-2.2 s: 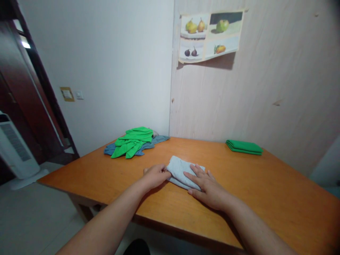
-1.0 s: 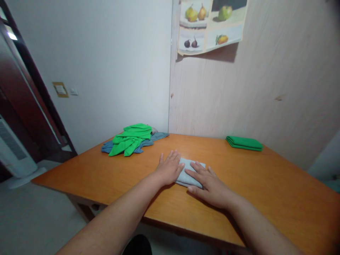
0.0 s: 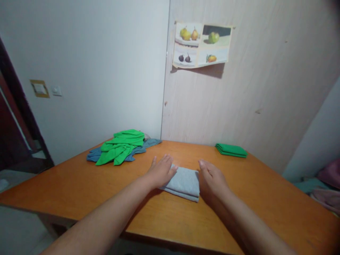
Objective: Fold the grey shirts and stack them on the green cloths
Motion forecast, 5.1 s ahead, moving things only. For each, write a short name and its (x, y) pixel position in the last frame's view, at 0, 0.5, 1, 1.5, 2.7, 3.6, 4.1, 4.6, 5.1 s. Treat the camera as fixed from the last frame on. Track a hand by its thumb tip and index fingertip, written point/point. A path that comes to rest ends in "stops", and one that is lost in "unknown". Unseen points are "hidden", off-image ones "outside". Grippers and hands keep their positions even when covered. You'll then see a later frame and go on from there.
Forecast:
left hand: (177, 168)/(175, 160) (178, 172)/(178, 165) (178, 175)/(177, 165) (178, 176)/(182, 164) (179, 176)/(179, 168) (174, 168)/(177, 166) (185, 198)/(191, 186) (186, 202)/(192, 183) unknown

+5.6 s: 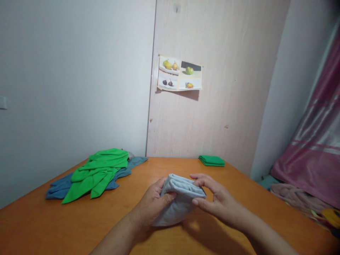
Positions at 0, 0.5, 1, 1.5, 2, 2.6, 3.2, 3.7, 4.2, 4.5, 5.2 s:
folded grey shirt: (179, 200) (179, 200) (177, 199) (176, 198) (171, 199) (172, 205) (180, 197) (193, 192) (191, 197) (185, 191) (188, 208)
left hand: (177, 194)/(181, 184) (178, 194)/(182, 186) (174, 190)/(179, 181) (174, 190)/(178, 181) (175, 190)/(178, 180) (176, 190)/(181, 181) (177, 196)/(177, 187) (177, 202)/(176, 190) (174, 193)/(174, 191) (169, 193)/(173, 185) (182, 216)/(174, 211)
right hand: (196, 202)/(195, 191) (195, 201)/(196, 197) (195, 196)/(195, 188) (198, 193)/(198, 191) (179, 195)/(179, 188) (176, 188)/(174, 177) (181, 177)/(181, 179) (205, 173)/(201, 170) (203, 177)/(201, 180) (202, 186)/(200, 181) (215, 226)/(209, 214)

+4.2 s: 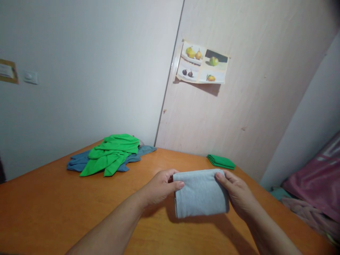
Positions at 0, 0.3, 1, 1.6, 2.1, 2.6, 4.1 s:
folded grey shirt: (201, 193) (195, 186) (195, 203) (194, 204) (191, 204) (191, 204) (196, 202)
left hand: (185, 186)/(183, 184) (178, 185)/(183, 178) (189, 209)/(182, 203) (193, 191)/(194, 183) (194, 202)/(185, 186) (192, 204)/(192, 188) (190, 221)/(190, 219)
right hand: (217, 176)/(213, 178) (214, 185)/(211, 179) (221, 225)/(216, 212) (198, 185)/(195, 179) (194, 196)/(196, 185) (194, 197)/(193, 186) (230, 212)/(225, 214)

